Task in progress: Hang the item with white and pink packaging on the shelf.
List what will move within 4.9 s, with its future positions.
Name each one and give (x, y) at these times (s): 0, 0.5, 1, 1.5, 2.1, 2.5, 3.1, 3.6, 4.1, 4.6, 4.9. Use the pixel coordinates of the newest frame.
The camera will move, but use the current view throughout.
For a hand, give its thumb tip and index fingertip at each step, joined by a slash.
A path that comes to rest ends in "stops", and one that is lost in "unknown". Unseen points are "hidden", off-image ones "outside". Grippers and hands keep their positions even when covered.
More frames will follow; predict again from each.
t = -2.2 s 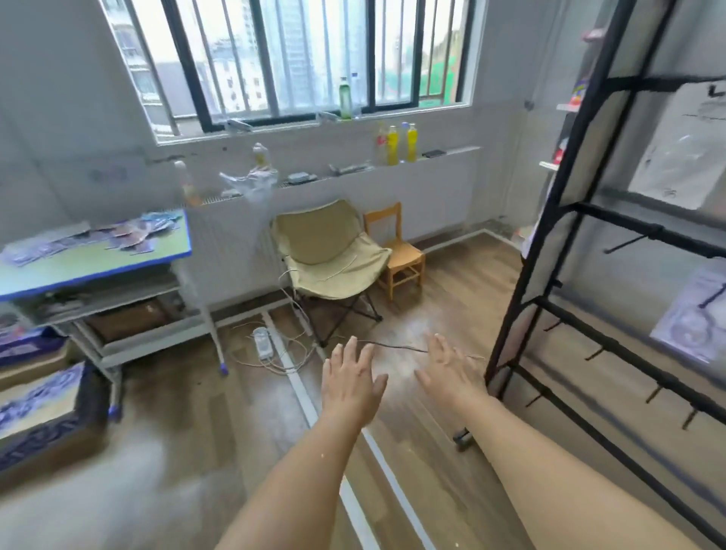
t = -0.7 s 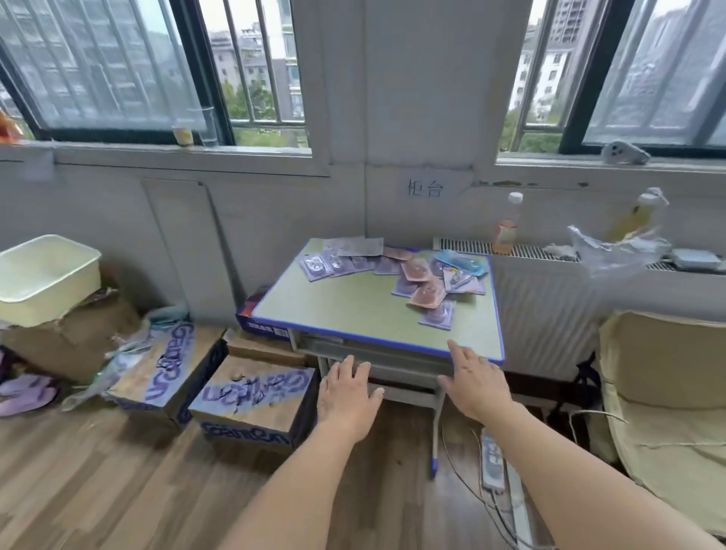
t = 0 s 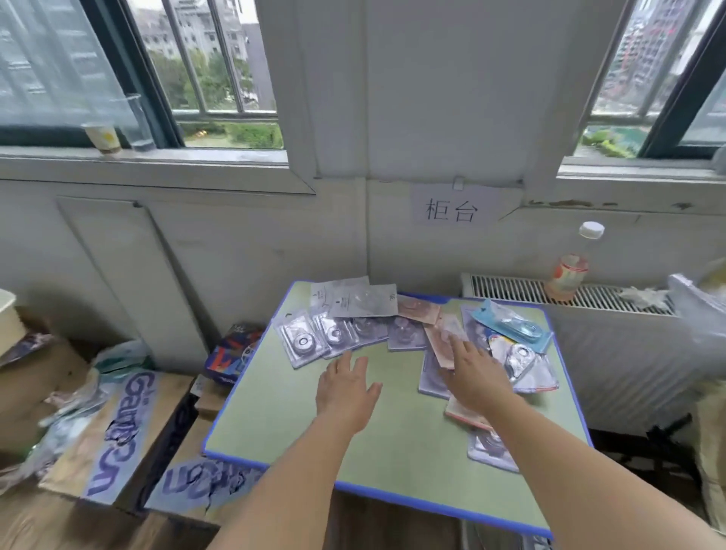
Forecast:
white correction tape pack: (363, 301) (363, 301) (366, 305) (358, 328) (361, 340) (361, 340) (425, 332) (538, 469) outside hidden hidden
pink correction tape pack: (417, 308) (417, 308) (415, 310) (404, 319) (412, 319) (424, 315) (498, 354) outside hidden hidden hidden
left hand: (377, 376)/(363, 350) (382, 312)/(368, 290) (389, 299)/(372, 280) (379, 344)/(379, 318) (369, 355)/(367, 320) (359, 362)/(368, 322) (412, 350)/(441, 317) (507, 476)/(581, 466) unknown
right hand: (438, 362)/(449, 330) (426, 315)/(426, 296) (418, 313)/(418, 299) (412, 322)/(419, 315) (416, 332)/(430, 304) (422, 329)/(446, 300) (483, 362)/(537, 357) outside unknown

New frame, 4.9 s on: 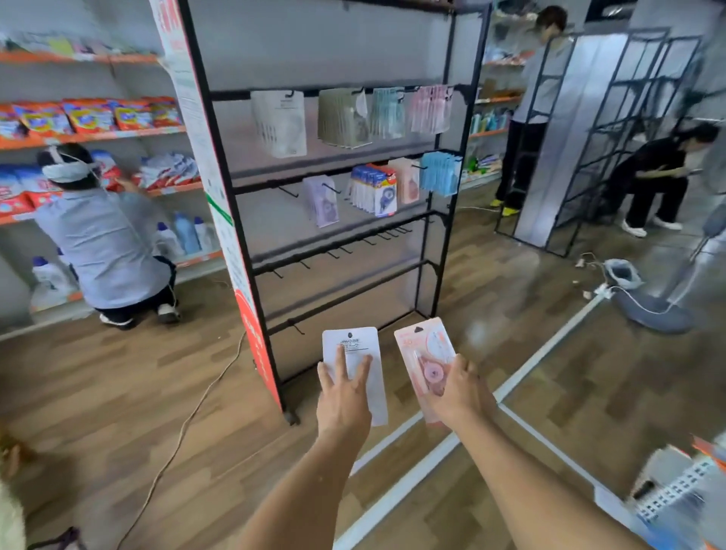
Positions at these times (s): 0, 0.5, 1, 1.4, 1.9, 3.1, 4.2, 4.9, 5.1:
white correction tape pack: (354, 375) (395, 305) (429, 241) (425, 209) (418, 189) (426, 185) (339, 145) (306, 115) (303, 117)
pink correction tape pack: (430, 369) (453, 310) (469, 245) (460, 211) (440, 193) (428, 178) (421, 178) stops
left hand: (349, 402)/(365, 348) (394, 325)/(403, 286) (427, 256)/(434, 230) (421, 221)/(429, 198) (417, 201)/(421, 178) (425, 196)/(426, 174) (343, 160)/(332, 133) (310, 130)/(301, 106) (309, 135)/(300, 114)
right hand: (424, 388)/(455, 360) (446, 317)/(470, 302) (466, 250)/(485, 235) (459, 215)/(474, 197) (440, 194)/(448, 175) (435, 179)/(434, 170) (349, 145)/(344, 127) (311, 112)/(307, 95) (311, 119)/(307, 103)

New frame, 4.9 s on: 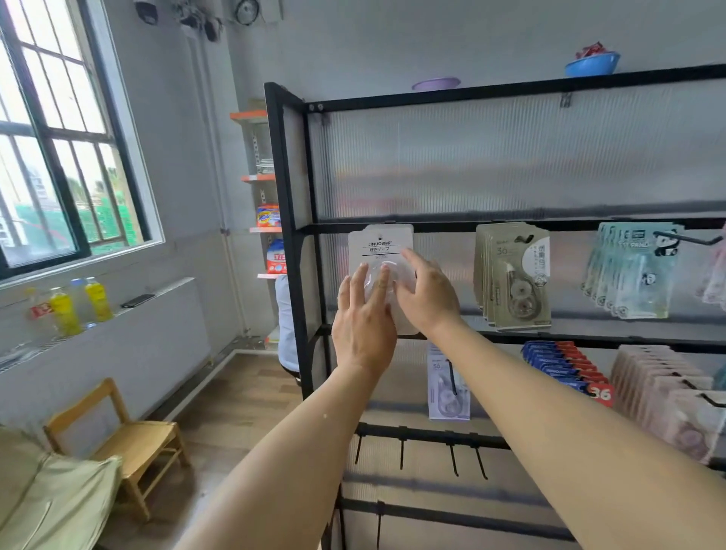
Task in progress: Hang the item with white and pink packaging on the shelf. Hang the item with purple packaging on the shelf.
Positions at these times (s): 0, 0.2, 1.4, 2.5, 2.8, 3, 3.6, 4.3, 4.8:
left hand: (384, 300)/(381, 262) (384, 307)/(381, 271) (379, 371)/(366, 329) unknown
right hand: (394, 273)/(403, 244) (396, 281)/(405, 253) (405, 358)/(416, 311) outside unknown

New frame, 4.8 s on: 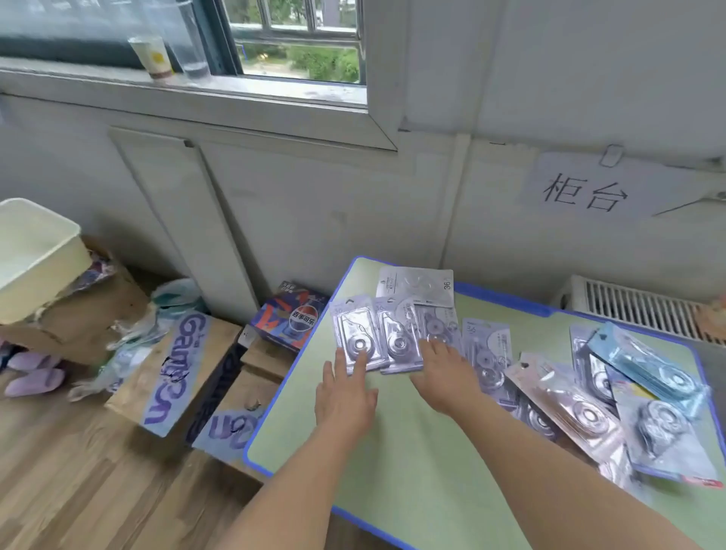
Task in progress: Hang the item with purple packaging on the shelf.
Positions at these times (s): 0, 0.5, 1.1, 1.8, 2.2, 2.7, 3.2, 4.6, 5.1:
purple correction tape pack: (357, 335) (355, 327) (340, 343) (354, 422) (378, 457) (390, 478) (403, 510) hidden hidden
purple correction tape pack: (398, 333) (397, 332) (382, 347) (402, 428) (431, 478) (445, 510) outside hidden hidden
left hand: (373, 382)/(361, 344) (370, 349)/(356, 313) (362, 362)/(354, 340) (368, 462)/(368, 406) (383, 504)/(389, 421) (394, 528)/(408, 462) outside/(420, 514) unknown
right hand: (412, 369)/(421, 335) (386, 349)/(406, 320) (369, 363)/(395, 338) (387, 449)/(417, 424) (413, 497)/(449, 473) (420, 517)/(468, 509) outside unknown

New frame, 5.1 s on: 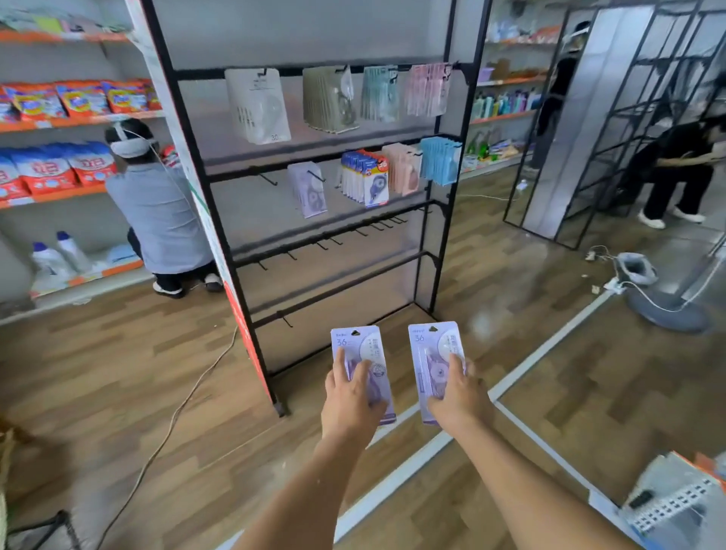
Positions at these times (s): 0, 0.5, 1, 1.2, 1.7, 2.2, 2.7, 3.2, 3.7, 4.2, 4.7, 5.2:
purple correction tape pack: (363, 374) (379, 284) (350, 230) (328, 214) (313, 204) (330, 201) (333, 200) (322, 194) (315, 189) (320, 191) (320, 191) hidden
purple correction tape pack: (439, 371) (429, 270) (380, 222) (354, 208) (336, 200) (319, 176) (319, 176) hidden hidden hidden hidden hidden
left hand: (381, 395)/(370, 359) (393, 295)/(381, 274) (368, 238)/(349, 222) (346, 222)/(328, 206) (332, 212)/(311, 199) (348, 216)/(334, 198) (350, 212)/(336, 198) (338, 207)/(323, 192) (326, 204)/(314, 187) (328, 217)/(313, 201) (316, 258)/(290, 253) (272, 357)/(229, 367)
right hand: (435, 393)/(452, 353) (426, 288)/(434, 261) (381, 238)/(382, 211) (357, 224)/(355, 195) (339, 217)/(336, 189) (344, 196)/(342, 183) (341, 196)/(335, 184) (329, 196)/(324, 179) (321, 195)/(317, 174) (333, 205)/(326, 184) (320, 248)/(301, 231) (275, 340)/(236, 325)

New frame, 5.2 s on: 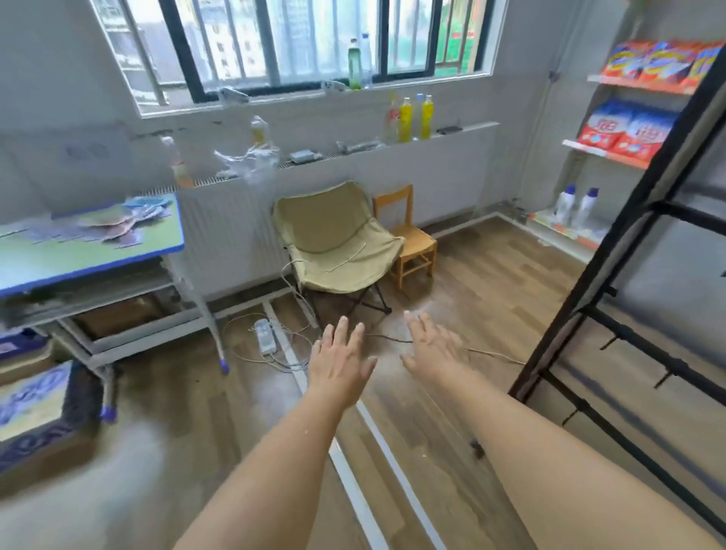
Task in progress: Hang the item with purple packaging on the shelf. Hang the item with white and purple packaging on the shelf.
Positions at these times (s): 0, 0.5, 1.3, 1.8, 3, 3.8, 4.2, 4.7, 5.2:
white correction tape pack: hidden (19, 222) (19, 222) (19, 222) (13, 218) outside outside outside outside
left hand: (375, 351)/(359, 316) (188, 341)/(175, 314) (90, 267)/(72, 257) (17, 248)/(2, 240) (21, 231)/(16, 224) outside (3, 241)/outside outside outside
right hand: (399, 351)/(406, 309) (216, 332)/(221, 295) (122, 246)/(119, 226) (52, 229)/(52, 213) (28, 234)/(41, 225) (36, 234)/(46, 230) (32, 233)/(45, 227) (23, 235)/(41, 225) (30, 239)/(48, 225)

